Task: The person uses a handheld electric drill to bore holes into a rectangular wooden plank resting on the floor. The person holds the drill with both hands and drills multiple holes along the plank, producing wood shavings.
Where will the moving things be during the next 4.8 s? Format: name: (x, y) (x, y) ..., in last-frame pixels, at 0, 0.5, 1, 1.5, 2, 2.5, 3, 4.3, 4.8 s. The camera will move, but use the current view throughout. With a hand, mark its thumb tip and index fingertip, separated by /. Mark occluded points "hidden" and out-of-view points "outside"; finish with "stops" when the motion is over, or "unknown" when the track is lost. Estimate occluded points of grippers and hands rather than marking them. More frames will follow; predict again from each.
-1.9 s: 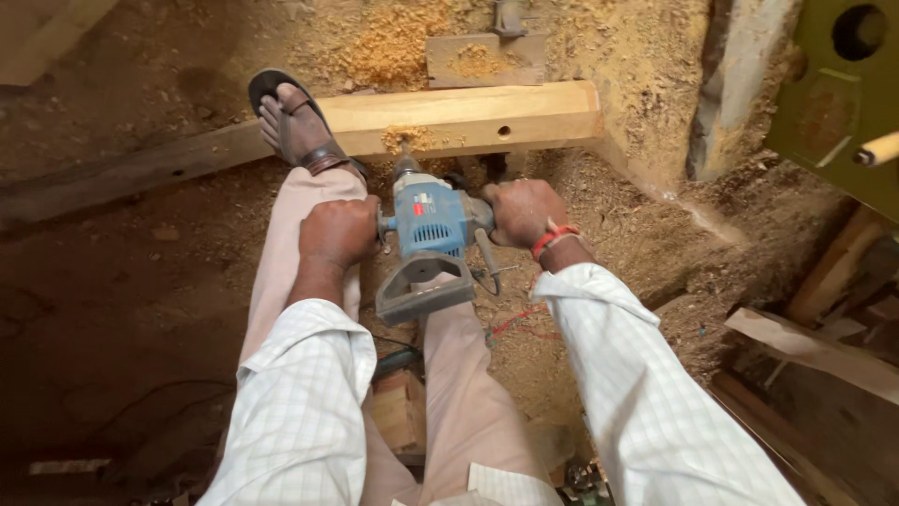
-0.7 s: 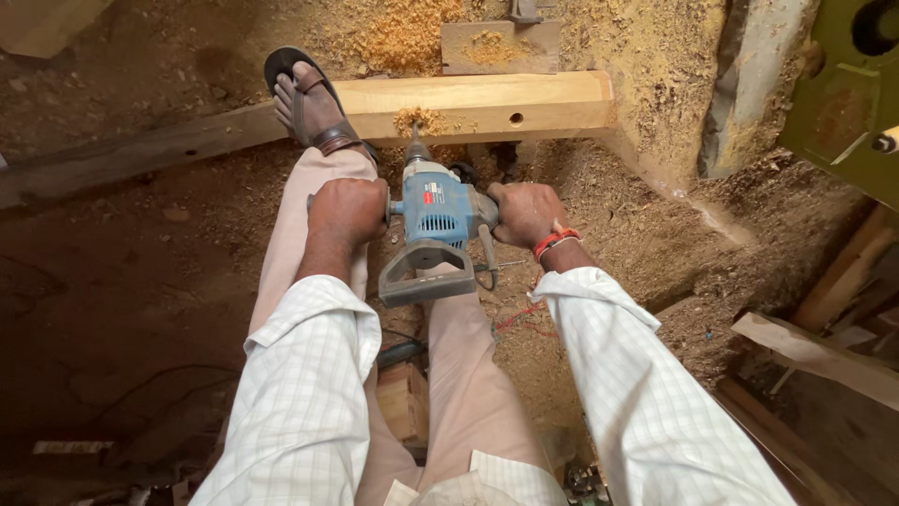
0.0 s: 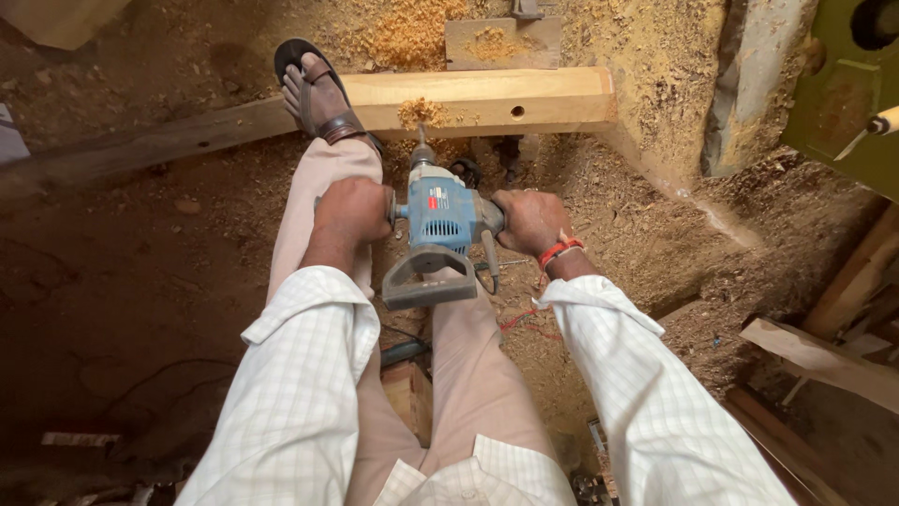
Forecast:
blue electric drill: (440, 216) (437, 231) (404, 159) (406, 139) (407, 137) (415, 230) (453, 256) (442, 208) (436, 204)
pale wooden plank with holes: (452, 103) (452, 103) (452, 103) (490, 60) (474, 75) (455, 111) stops
left hand: (379, 226)/(381, 211) (384, 238)/(380, 226) (348, 159)/(347, 152) (334, 131)/(339, 125) (339, 121)/(343, 122) (359, 222)/(366, 216) (395, 266)/(394, 255) (382, 213)/(386, 203) (379, 204)/(381, 195)
right hand: (495, 228)/(501, 213) (499, 242)/(494, 217) (481, 144)/(476, 132) (483, 129)/(480, 118) (483, 129)/(480, 116) (475, 223)/(464, 194) (511, 271)/(503, 249) (489, 222)/(494, 203) (496, 221)/(500, 204)

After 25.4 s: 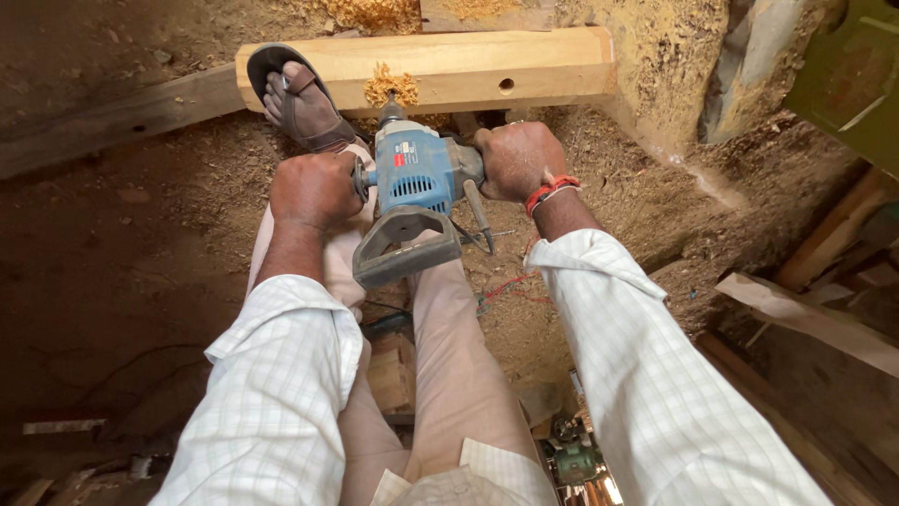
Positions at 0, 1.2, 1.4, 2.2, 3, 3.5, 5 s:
blue electric drill: (413, 173) (412, 176) (414, 177) (411, 172) (412, 182) (429, 226) (408, 125)
pale wooden plank with holes: (427, 72) (427, 72) (427, 72) (427, 72) (427, 72) (427, 72) (441, 46)
left hand: (346, 178)/(349, 170) (342, 183)/(345, 176) (343, 184)/(345, 177) (345, 183)/(345, 174) (346, 194)/(349, 182) (362, 249)/(361, 237) (336, 117)/(336, 105)
right hand: (482, 178)/(493, 152) (479, 180)/(492, 156) (480, 182)/(491, 157) (481, 178)/(493, 154) (478, 186)/(485, 167) (484, 215)/(496, 204) (487, 108)/(482, 89)

